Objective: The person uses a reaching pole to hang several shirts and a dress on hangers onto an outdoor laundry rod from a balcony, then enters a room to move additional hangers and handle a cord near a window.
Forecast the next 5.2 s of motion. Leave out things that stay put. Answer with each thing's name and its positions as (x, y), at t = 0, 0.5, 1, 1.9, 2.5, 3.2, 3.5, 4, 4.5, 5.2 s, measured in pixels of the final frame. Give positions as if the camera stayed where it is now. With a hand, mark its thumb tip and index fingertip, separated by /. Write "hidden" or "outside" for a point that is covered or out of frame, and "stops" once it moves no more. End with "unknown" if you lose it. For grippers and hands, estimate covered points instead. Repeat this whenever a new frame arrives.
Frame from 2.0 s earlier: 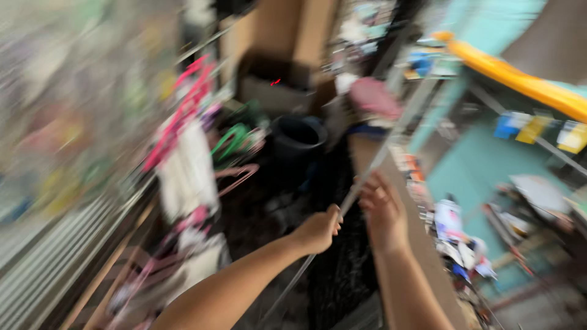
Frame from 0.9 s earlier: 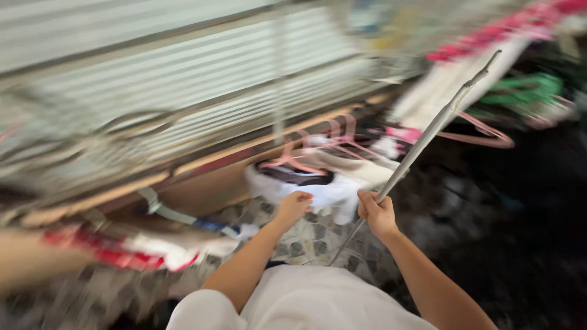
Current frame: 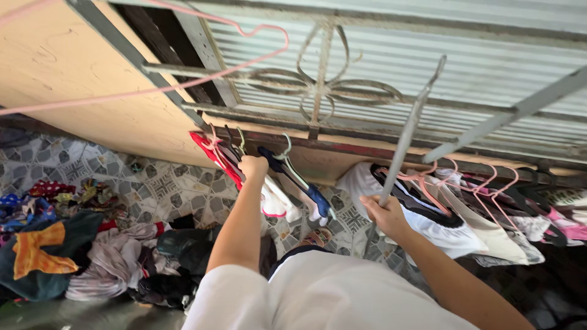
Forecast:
metal reaching pole: (393, 176) (415, 180) (509, 257) outside outside outside hidden hidden hidden hidden
white sleeveless shirt on green hanger: (273, 192) (280, 186) (351, 220) outside outside outside hidden hidden hidden hidden
left hand: (261, 157)/(249, 158) (258, 151)/(262, 160) (324, 189)/(330, 195) outside unknown
right hand: (363, 199)/(375, 215) (372, 198)/(381, 216) (456, 253)/(450, 273) outside outside outside outside outside unknown

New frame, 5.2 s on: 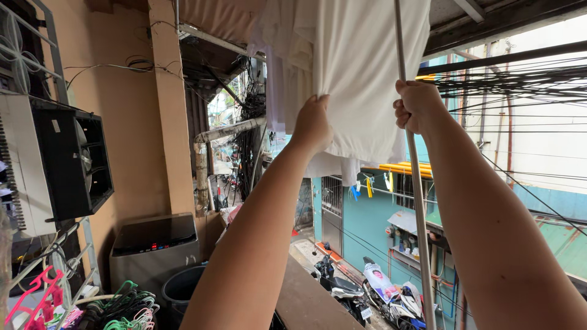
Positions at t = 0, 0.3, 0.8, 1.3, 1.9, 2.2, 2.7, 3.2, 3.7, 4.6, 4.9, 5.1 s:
metal reaching pole: (407, 119) (405, 124) (340, 199) outside outside outside outside outside outside outside outside outside
white sleeveless shirt on green hanger: (367, 73) (373, 84) (329, 96) stops
left hand: (322, 122)/(326, 96) (321, 138)/(323, 115) (330, 186)/(319, 170) outside outside outside outside outside outside (168, 309)/(168, 307) (180, 288)/(175, 290) (193, 278)/(186, 272)
right hand: (398, 82)/(395, 88) (396, 95)/(392, 99) (340, 233)/(329, 254) outside outside outside outside outside outside outside outside outside

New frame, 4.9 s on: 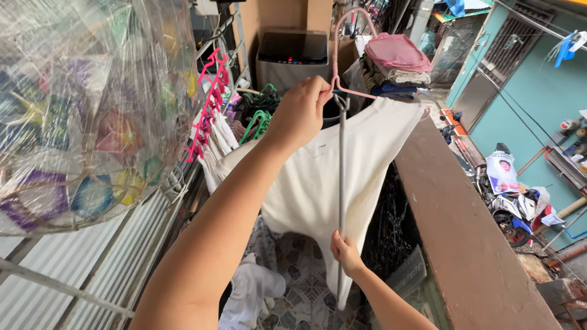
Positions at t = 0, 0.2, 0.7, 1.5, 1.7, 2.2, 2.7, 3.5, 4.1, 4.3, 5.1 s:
metal reaching pole: (342, 211) (344, 197) (377, 141) outside outside hidden hidden outside outside (460, 120) (258, 249)
white sleeveless shirt on pink hanger: (321, 179) (322, 189) (356, 109) outside outside hidden hidden hidden outside outside hidden
left hand: (328, 92)/(323, 92) (345, 84)/(339, 74) (385, 138)/(384, 133) (436, 62)/(412, 54) outside unknown
right hand: (337, 229)/(338, 248) (338, 215)/(340, 237) (362, 161)/(355, 162) (577, 160)/(551, 143) outside unknown

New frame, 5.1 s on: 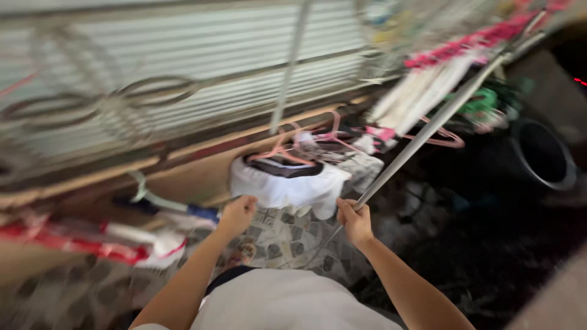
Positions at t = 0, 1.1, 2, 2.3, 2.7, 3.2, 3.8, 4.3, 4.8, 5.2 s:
metal reaching pole: (390, 171) (264, 182) (361, 244) (404, 245) (425, 240) (448, 255) (394, 287) (419, 293) (462, 285) outside
white shorts with black waistband on pink hanger: (289, 185) (289, 185) (289, 185) (291, 180) (298, 177) (306, 219) (332, 257) (533, 259) (483, 245) outside
left hand: (254, 207)/(255, 201) (110, 207)/(114, 214) (272, 174)/(273, 175) (298, 154)/(292, 157) (301, 146)/(297, 145) (323, 225)/(320, 222) (407, 259)/(408, 241) outside outside outside
right hand: (340, 199)/(346, 218) (233, 224)/(243, 239) (322, 237)/(318, 259) (354, 242)/(349, 259) (376, 237)/(374, 253) (401, 245)/(396, 262) (369, 290)/(351, 300) (390, 305)/(366, 308) (438, 291)/(406, 294) (569, 308)/(534, 287)

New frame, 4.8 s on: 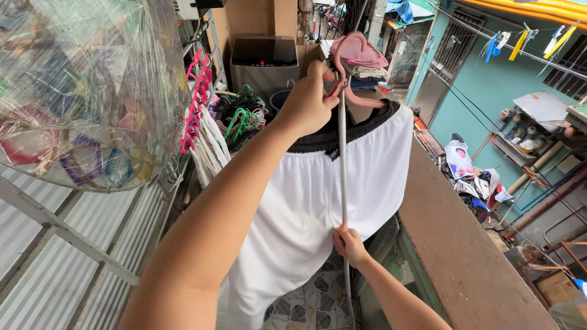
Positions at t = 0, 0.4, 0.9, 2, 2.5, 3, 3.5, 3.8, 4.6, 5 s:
metal reaching pole: (345, 206) (358, 156) (385, 117) outside outside outside outside (510, 38) (299, 197) (256, 237)
white shorts with black waistband on pink hanger: (316, 192) (311, 102) (346, 1) hidden hidden hidden hidden hidden hidden hidden
left hand: (337, 95)/(330, 78) (373, 156)/(364, 141) (430, 15)/(419, 4) unknown
right hand: (345, 223)/(343, 245) (358, 173)/(346, 180) (362, 228)/(359, 245) outside outside outside outside (464, 128)/(435, 146) (277, 218)/(293, 228) (245, 279)/(260, 284)

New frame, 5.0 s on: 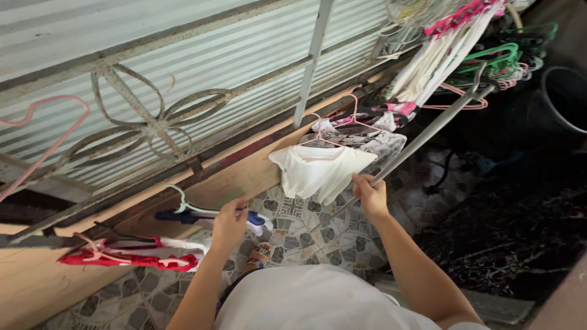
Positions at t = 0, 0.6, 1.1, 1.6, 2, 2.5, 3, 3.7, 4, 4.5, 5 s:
metal reaching pole: (399, 160) (461, 211) (482, 238) (474, 252) (414, 228) (420, 206) (477, 197) outside outside hidden hidden
white top on pink hanger: (321, 171) (329, 158) (335, 144) (360, 174) (398, 185) (453, 172) (526, 148) outside outside hidden hidden
left hand: (246, 209)/(244, 201) (325, 134)/(325, 137) (341, 120)/(340, 124) (388, 198)/(382, 178) (442, 118)/(441, 126) (516, 125)/(516, 102) (564, 165)/(578, 128) outside outside unknown
right hand: (355, 175)/(358, 191) (410, 200)/(406, 211) (443, 222)/(442, 238) (440, 240)/(433, 257) (418, 236)/(389, 243) (419, 218)/(396, 235) (487, 204)/(446, 209) (497, 263)/(462, 257) outside unknown

